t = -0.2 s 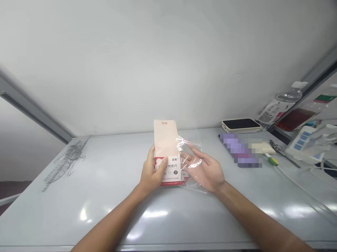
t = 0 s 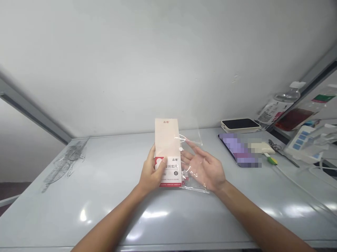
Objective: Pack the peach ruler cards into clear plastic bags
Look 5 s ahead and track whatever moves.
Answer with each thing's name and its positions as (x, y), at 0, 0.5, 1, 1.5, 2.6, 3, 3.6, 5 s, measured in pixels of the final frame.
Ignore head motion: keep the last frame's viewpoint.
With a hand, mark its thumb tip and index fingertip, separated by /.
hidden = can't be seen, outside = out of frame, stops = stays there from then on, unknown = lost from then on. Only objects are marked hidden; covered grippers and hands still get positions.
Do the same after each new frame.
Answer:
peach ruler card: (168, 153) (172, 156) (176, 155) (172, 161) (178, 163) (180, 162) (173, 158) (178, 162)
clear plastic bag: (193, 157) (189, 158) (192, 156) (182, 165) (179, 163) (181, 161) (174, 157) (178, 161)
left hand: (167, 159)/(162, 143) (169, 160)/(163, 144) (166, 157)/(169, 159) (163, 154)/(161, 161) (171, 167)/(166, 176) (174, 165)/(168, 166) (169, 159)/(168, 164) (169, 163)/(169, 164)
right hand: (197, 146)/(183, 137) (194, 147)/(180, 140) (197, 145)/(187, 148) (187, 151)/(171, 154) (175, 167)/(169, 170) (179, 169)/(171, 169) (177, 168)/(175, 166) (176, 164)/(173, 166)

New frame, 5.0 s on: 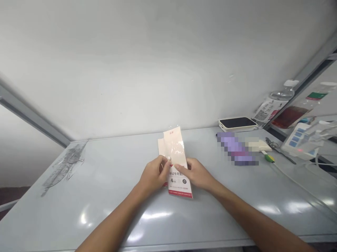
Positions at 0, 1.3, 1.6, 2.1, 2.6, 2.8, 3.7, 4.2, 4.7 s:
peach ruler card: (177, 162) (174, 173) (176, 164) (177, 157) (169, 157) (166, 156) (143, 159) stops
peach ruler card: (162, 148) (162, 148) (162, 148) (162, 148) (162, 148) (162, 148) (162, 148) (173, 155) (182, 156)
clear plastic bag: (177, 161) (174, 171) (176, 163) (176, 155) (186, 156) (189, 156) (205, 152) (207, 150) (207, 150)
clear plastic bag: hidden hidden hidden hidden hidden hidden (170, 159) (173, 156) (180, 157)
left hand: (168, 163)/(169, 165) (167, 166)/(164, 180) (166, 160)/(166, 159) (162, 156)/(164, 159) (158, 152)/(158, 158) (154, 150)/(154, 156) (168, 165)/(161, 171) (161, 158)/(160, 164) (172, 165)/(169, 167)
right hand: (175, 164)/(173, 166) (174, 175)/(179, 188) (176, 168)/(171, 174) (178, 163)/(174, 160) (184, 151)/(183, 160) (187, 150)/(188, 159) (202, 147)/(204, 136) (184, 155)/(184, 148) (180, 160)/(177, 165)

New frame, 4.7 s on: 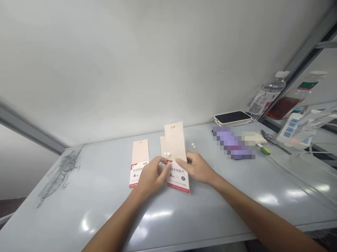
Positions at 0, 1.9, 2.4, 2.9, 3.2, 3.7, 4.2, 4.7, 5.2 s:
peach ruler card: (176, 157) (175, 170) (176, 173) (177, 173) (175, 175) (174, 165) (173, 162) (144, 158) (140, 156)
clear plastic bag: (177, 157) (176, 169) (177, 172) (177, 173) (176, 175) (175, 164) (174, 160) (198, 152) (196, 151)
left hand: (169, 166)/(166, 167) (165, 172)/(164, 179) (166, 176)/(164, 184) (165, 177)/(161, 184) (166, 176)/(162, 181) (163, 164)/(161, 161) (162, 160)/(165, 165) (138, 152)/(135, 159) (164, 161)/(155, 163)
right hand: (176, 160)/(174, 165) (175, 173)/(177, 179) (175, 175)/(178, 182) (175, 176)/(182, 183) (171, 174)/(178, 183) (172, 167)/(171, 170) (172, 165)/(171, 168) (190, 147)/(191, 144) (195, 150)/(201, 149)

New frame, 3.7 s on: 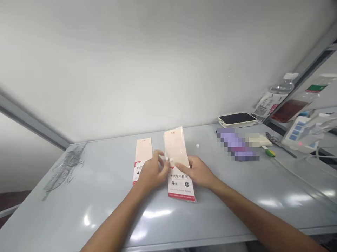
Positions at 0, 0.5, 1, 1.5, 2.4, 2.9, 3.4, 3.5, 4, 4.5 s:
peach ruler card: (178, 163) (177, 160) (148, 156) (144, 154) (143, 160) stops
peach ruler card: (178, 143) (178, 143) (178, 143) (178, 143) (179, 145) (179, 164) (182, 167) (182, 166) (182, 170) (182, 169)
clear plastic bag: (179, 162) (178, 159) (201, 152) (199, 150) stops
clear plastic bag: (179, 143) (179, 143) (179, 143) (179, 143) (179, 145) (179, 163) (183, 167) stops
left hand: (167, 163)/(165, 160) (166, 158)/(169, 163) (142, 149)/(139, 156) (167, 159)/(158, 161) (165, 156)/(164, 163) (172, 162)/(168, 166) (172, 166)/(173, 172) (172, 166)/(171, 173) (170, 167)/(169, 178) (173, 168)/(171, 176)
right hand: (176, 165)/(175, 168) (177, 164)/(174, 167) (194, 146)/(194, 144) (198, 149)/(205, 149) (184, 149)/(180, 143) (176, 165)/(174, 168) (180, 166)/(177, 171) (180, 167)/(177, 172) (180, 170)/(182, 176) unknown

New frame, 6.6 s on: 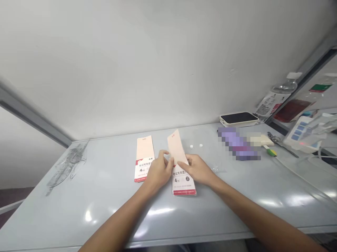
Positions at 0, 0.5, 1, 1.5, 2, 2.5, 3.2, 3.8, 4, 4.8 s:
peach ruler card: (180, 162) (179, 151) (159, 149) (151, 157) (151, 157) (152, 152) (175, 160) (173, 160) (172, 157) (155, 149)
clear plastic bag: (181, 162) (180, 150) (188, 144) (198, 149) (202, 149) (201, 150) (190, 156) (192, 164) (194, 159) (188, 157)
left hand: (172, 159)/(171, 156) (167, 154)/(170, 155) (153, 146)/(151, 154) (143, 154)/(142, 159) (159, 156)/(144, 159) (156, 155)/(147, 158) (176, 160)/(175, 164) (171, 160)/(165, 170) (170, 157)/(164, 167) (156, 147)/(157, 150)
right hand: (178, 162)/(178, 166) (180, 155)/(179, 157) (188, 146)/(189, 150) (199, 148)/(204, 145) (198, 147)/(207, 145) (197, 149)/(202, 149) (182, 160)/(177, 155) (180, 163)/(177, 163) (182, 158)/(179, 161) (180, 158)/(179, 161)

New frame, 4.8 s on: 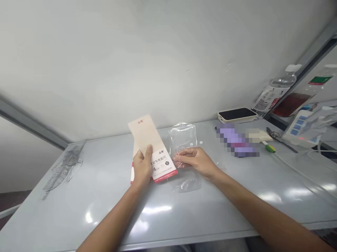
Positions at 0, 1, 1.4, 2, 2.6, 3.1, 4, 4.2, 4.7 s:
peach ruler card: (152, 149) (149, 148) (154, 150) (160, 151) (146, 146) (141, 142) (166, 163) (166, 166) (166, 168)
left hand: (152, 147)/(154, 150) (147, 148)/(148, 155) (153, 150)/(153, 157) (168, 157)/(162, 149) (155, 150)/(149, 148) (153, 149)/(146, 147) (166, 155)/(169, 157) (164, 154)/(167, 151) (164, 154)/(165, 152)
right hand: (176, 158)/(176, 161) (174, 159)/(168, 156) (173, 158)/(167, 155) (177, 152)/(173, 151) (174, 157)/(168, 150) (176, 154)/(171, 144) (176, 155)/(172, 146) (175, 156)/(171, 147) (175, 155)/(170, 150)

